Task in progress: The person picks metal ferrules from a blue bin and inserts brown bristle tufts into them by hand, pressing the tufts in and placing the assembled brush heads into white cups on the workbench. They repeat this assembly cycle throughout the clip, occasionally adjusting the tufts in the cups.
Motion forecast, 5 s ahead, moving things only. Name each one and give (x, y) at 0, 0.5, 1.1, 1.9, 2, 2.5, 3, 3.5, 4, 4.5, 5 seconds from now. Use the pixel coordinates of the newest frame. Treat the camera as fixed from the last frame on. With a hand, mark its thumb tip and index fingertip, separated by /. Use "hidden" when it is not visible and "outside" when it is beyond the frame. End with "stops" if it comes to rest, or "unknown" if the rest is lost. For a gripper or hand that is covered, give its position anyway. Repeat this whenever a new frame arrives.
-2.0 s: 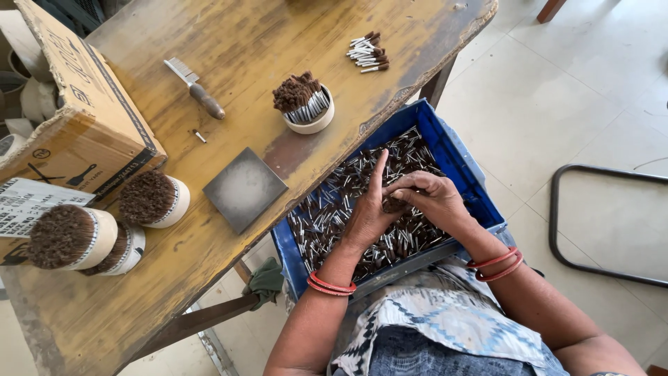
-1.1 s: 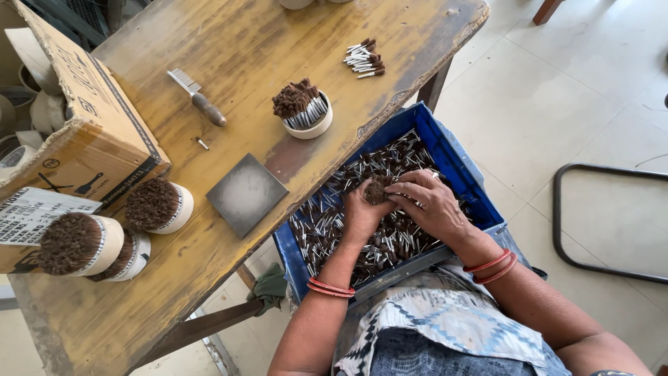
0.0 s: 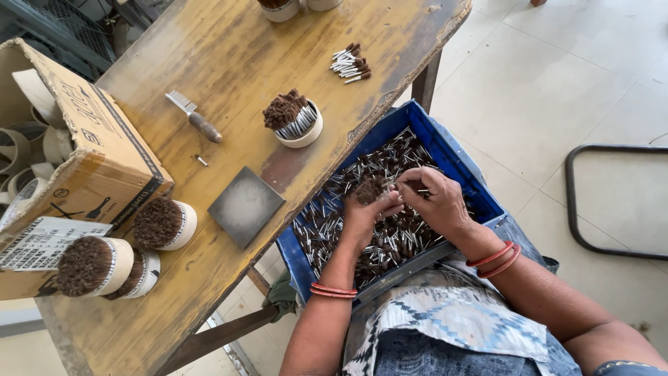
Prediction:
bundle of brown brush tufts with metal ferrules: (373, 191) (366, 192) (375, 197) (377, 201) (383, 204) (373, 191) (364, 186) (365, 188) (365, 188) (365, 179) (368, 192)
left hand: (393, 196)/(389, 187) (386, 190)/(384, 186) (394, 203)/(394, 193) (395, 209)/(390, 188) (395, 210)/(393, 189) (385, 189)/(387, 183) (384, 190)/(385, 187) (379, 199)/(380, 190) (380, 203)/(374, 185) (376, 181)/(378, 178) (368, 190)/(374, 187)
right hand: (401, 187)/(404, 179) (395, 192)/(394, 172) (389, 209)/(386, 179) (393, 210)/(383, 198) (393, 209)/(383, 196) (398, 198)/(392, 185) (389, 191)/(385, 182) (369, 196)/(363, 181) (375, 198)/(363, 185) (379, 184)/(380, 168) (382, 200)/(363, 188)

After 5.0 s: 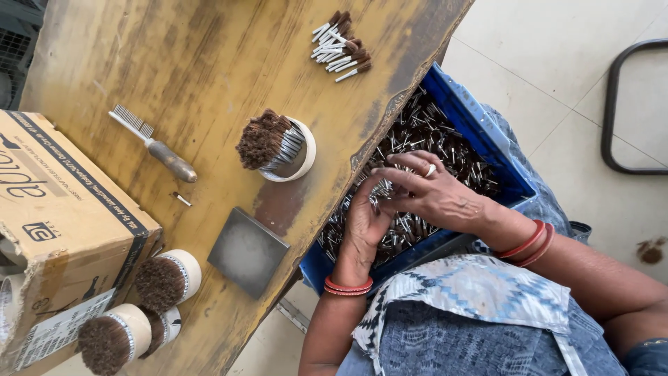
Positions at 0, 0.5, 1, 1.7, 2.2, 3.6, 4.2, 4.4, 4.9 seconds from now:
bundle of brown brush tufts with metal ferrules: (383, 190) (386, 189) (380, 187) (384, 195) (377, 195) (274, 162) hidden hidden hidden
left hand: (382, 180)/(389, 172) (403, 189)/(406, 177) (394, 185)/(397, 179) (414, 204)/(411, 181) (409, 204)/(408, 180) (307, 200)/(212, 143) (358, 247)/(323, 194) (394, 223)/(357, 173) (425, 202)/(414, 171)
right hand: (403, 209)/(379, 202) (412, 174)/(408, 172) (414, 181)/(413, 173) (395, 229)/(377, 182) (394, 229)/(368, 189) (291, 182)/(282, 177) (390, 143)/(369, 120) (441, 170)/(452, 175) (439, 190)/(449, 184)

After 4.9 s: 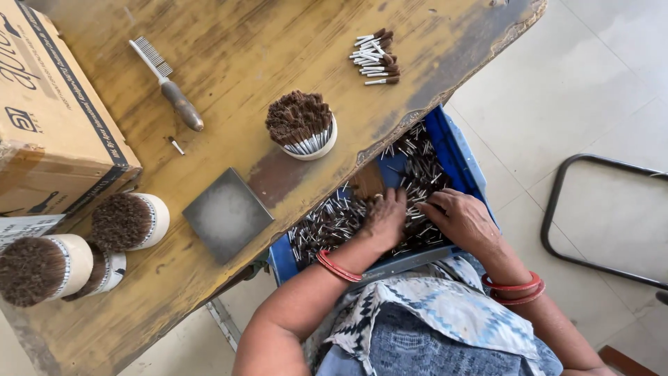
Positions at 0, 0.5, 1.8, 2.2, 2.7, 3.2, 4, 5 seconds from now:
bundle of brown brush tufts with metal ferrules: hidden (391, 194) (387, 180) (385, 194) (380, 188) (380, 188) (379, 196) (371, 200)
left hand: (401, 224)/(397, 193) (401, 218)/(402, 201) (395, 197)/(385, 165) (380, 178)/(391, 179) (397, 202)/(396, 183) (393, 198)/(386, 174) (398, 205)/(395, 184) (370, 177)/(375, 175)
right hand: (422, 209)/(431, 206) (389, 207)/(382, 180) (393, 194)/(389, 160) (404, 185)/(395, 173) (394, 206)/(382, 196) (389, 204)/(385, 183) (376, 227)/(369, 174) (382, 224)/(367, 217)

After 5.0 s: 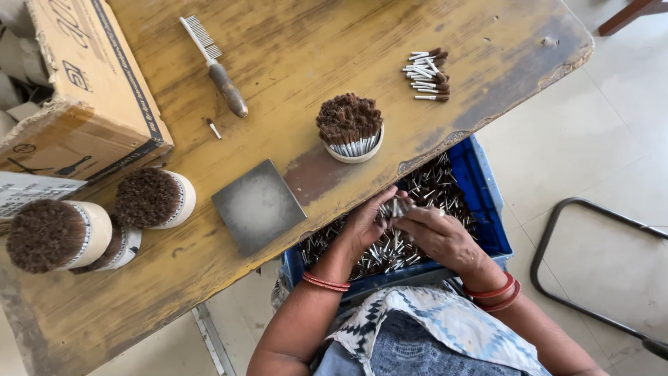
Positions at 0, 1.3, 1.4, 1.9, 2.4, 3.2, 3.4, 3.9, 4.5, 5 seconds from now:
left hand: (391, 187)/(395, 186) (410, 212)/(414, 202) (418, 223)/(409, 202) (411, 209)/(409, 203) (413, 209)/(415, 201) (417, 217)/(416, 200) (410, 216)/(405, 196) (407, 213)/(405, 199) (405, 197)/(410, 194) (415, 216)/(415, 198)
right hand: (405, 235)/(393, 225) (395, 234)/(398, 197) (398, 238)/(396, 188) (406, 222)/(396, 206) (406, 223)/(396, 209) (400, 235)/(392, 192) (408, 215)/(411, 185) (405, 222)/(398, 201) (405, 229)/(404, 208) (400, 231)/(401, 178)

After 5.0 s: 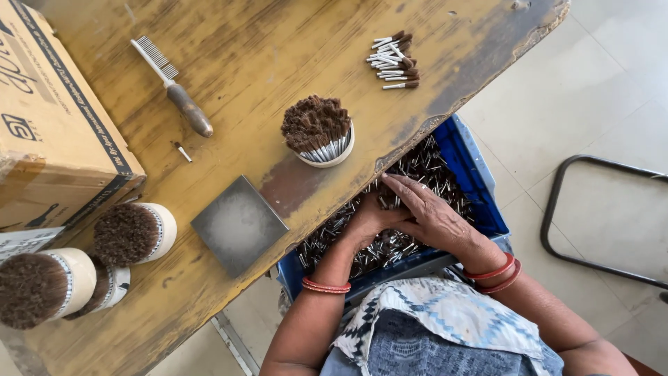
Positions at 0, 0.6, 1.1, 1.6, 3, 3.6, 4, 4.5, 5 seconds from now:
bundle of brown brush tufts with metal ferrules: (388, 197) (389, 191) (382, 200) (387, 205) (395, 210) (395, 222) (391, 203) (399, 222) (390, 210)
left hand: (407, 210)/(406, 191) (400, 185)/(405, 180) (380, 190)/(381, 180) (377, 178)/(392, 181) (404, 202)/(408, 194) (412, 209)/(413, 195) (405, 202)/(404, 192) (411, 207)/(410, 189) (400, 195)/(406, 187)
right hand: (390, 230)/(385, 177) (417, 202)/(411, 186) (394, 231)/(387, 183) (408, 221)/(399, 208) (410, 240)/(398, 229) (417, 253)/(419, 233) (421, 231)/(413, 218) (409, 256)/(413, 228) (412, 240)/(399, 221)

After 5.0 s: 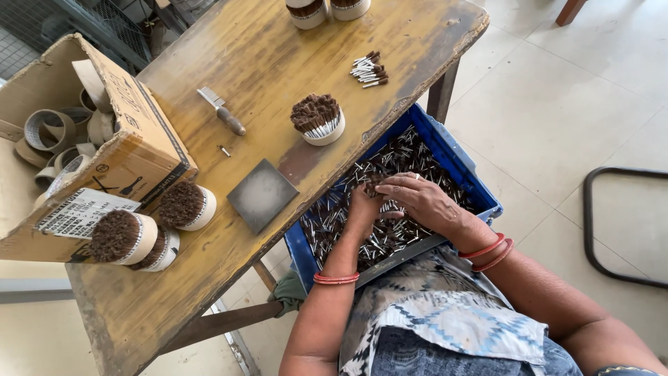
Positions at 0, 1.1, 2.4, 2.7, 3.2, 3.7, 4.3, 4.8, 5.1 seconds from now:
bundle of brown brush tufts with metal ferrules: (377, 193) (379, 191) (382, 189) (392, 188) (400, 193) (371, 188) (373, 187) (377, 191) (389, 190)
left hand: (389, 189)/(393, 184) (395, 196)/(392, 188) (399, 196)/(393, 184) (408, 192)/(401, 173) (414, 203)/(396, 153) (374, 176)/(378, 174) (383, 182)/(385, 176) (400, 199)/(397, 183) (403, 200)/(393, 167)
right hand: (392, 206)/(376, 187) (392, 196)/(388, 185) (383, 213)/(375, 189) (400, 177)/(397, 171) (397, 180)/(395, 179) (391, 195)/(383, 180) (402, 189)/(385, 178) (381, 221)/(365, 178) (389, 194)/(383, 183)

